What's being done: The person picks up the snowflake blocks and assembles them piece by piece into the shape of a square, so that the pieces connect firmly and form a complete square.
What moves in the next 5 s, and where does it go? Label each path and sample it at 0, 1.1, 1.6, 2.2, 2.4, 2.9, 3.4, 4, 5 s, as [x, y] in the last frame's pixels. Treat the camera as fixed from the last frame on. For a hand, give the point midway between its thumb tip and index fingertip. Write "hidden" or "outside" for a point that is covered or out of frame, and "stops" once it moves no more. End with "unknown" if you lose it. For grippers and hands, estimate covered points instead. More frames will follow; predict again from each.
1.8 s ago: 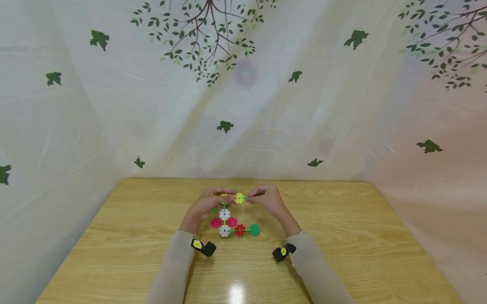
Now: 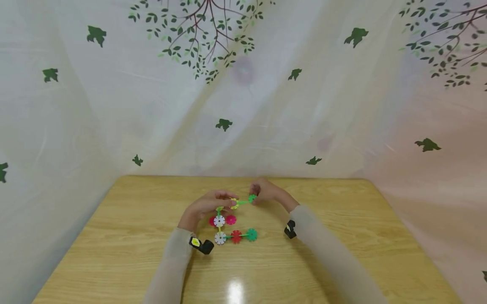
multicolored snowflake block assembly: [220, 221] [221, 219] [222, 219] [224, 221] [224, 220] [224, 220] [224, 224] [224, 224] [229, 225]
green snowflake block: [252, 198] [251, 197] [248, 196] [248, 195] [247, 195] [248, 195] [242, 193] [235, 189] [236, 190]
pink snowflake block: [231, 220] [231, 220] [231, 220] [231, 220] [231, 220] [231, 220] [231, 220] [231, 220] [243, 204]
left hand: [237, 201] [238, 198] [239, 198] [241, 196] [241, 195] [242, 196] [240, 194] [234, 193] [237, 191]
right hand: [252, 199] [254, 194] [251, 193] [251, 192] [251, 192] [250, 192] [243, 190] [236, 215] [243, 206]

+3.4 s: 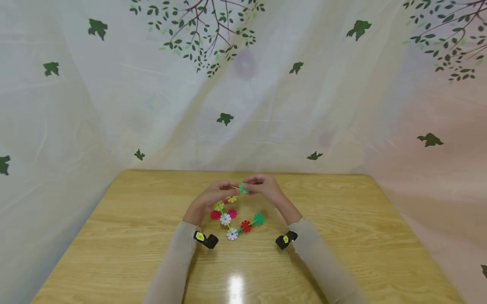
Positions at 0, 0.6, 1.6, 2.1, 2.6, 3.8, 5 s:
multicolored snowflake block assembly: [225, 219] [225, 219] [230, 219] [242, 218] [243, 218] [248, 224] [236, 228]
green snowflake block: [243, 188] [236, 184] [237, 185] [240, 183] [238, 183] [236, 191] [226, 192]
pink snowflake block: [232, 214] [232, 214] [243, 199] [250, 184] [248, 184] [244, 190] [235, 191]
left hand: [241, 189] [235, 188] [237, 186] [242, 184] [241, 185] [235, 189] [227, 191]
right hand: [244, 185] [237, 209] [244, 200] [251, 184] [249, 185] [244, 191] [236, 193]

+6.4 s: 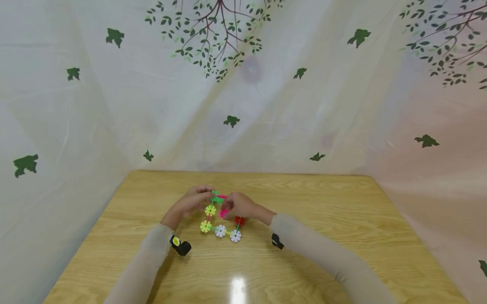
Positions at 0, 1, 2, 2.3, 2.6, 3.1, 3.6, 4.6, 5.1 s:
multicolored snowflake block assembly: [221, 231] [236, 229] [243, 228] [244, 228] [245, 228] [245, 228] [246, 228] [243, 229] [232, 239]
green snowflake block: [215, 195] [221, 199] [228, 196] [229, 195] [230, 195] [230, 195] [231, 195] [227, 197] [217, 210]
pink snowflake block: [223, 197] [227, 197] [236, 195] [237, 196] [238, 196] hidden hidden hidden [225, 207]
pink snowflake block: [224, 214] [239, 191] [244, 196] [245, 196] [245, 195] [245, 196] [246, 196] [240, 199] [232, 206]
left hand: [217, 194] [223, 197] [233, 195] [235, 195] [236, 195] [235, 194] [235, 195] [232, 196] [223, 204]
right hand: [224, 214] [239, 189] [245, 192] [245, 192] [246, 192] [245, 192] [246, 192] [240, 195] [232, 190]

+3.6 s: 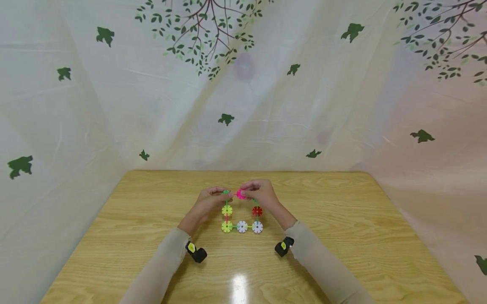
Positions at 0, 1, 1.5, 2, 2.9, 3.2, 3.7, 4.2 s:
multicolored snowflake block assembly: [242, 226] [238, 227] [228, 237] [224, 240] [224, 240] [224, 239] [224, 235] [229, 229]
green snowflake block: [227, 193] [222, 195] [213, 209] [210, 212] [211, 213] [211, 211] [213, 207] [217, 202]
pink snowflake block: [241, 194] [235, 197] [228, 204] [225, 209] [225, 209] [225, 208] [227, 205] [231, 199]
light green snowflake block: [215, 198] [215, 198] [215, 198] [215, 198] [217, 197] [221, 194] [229, 191] [240, 189]
left hand: [231, 193] [227, 195] [219, 202] [216, 207] [216, 207] [217, 206] [219, 202] [224, 195]
right hand: [241, 190] [236, 193] [227, 188] [218, 193] [217, 196] [222, 194] [231, 190] [241, 187]

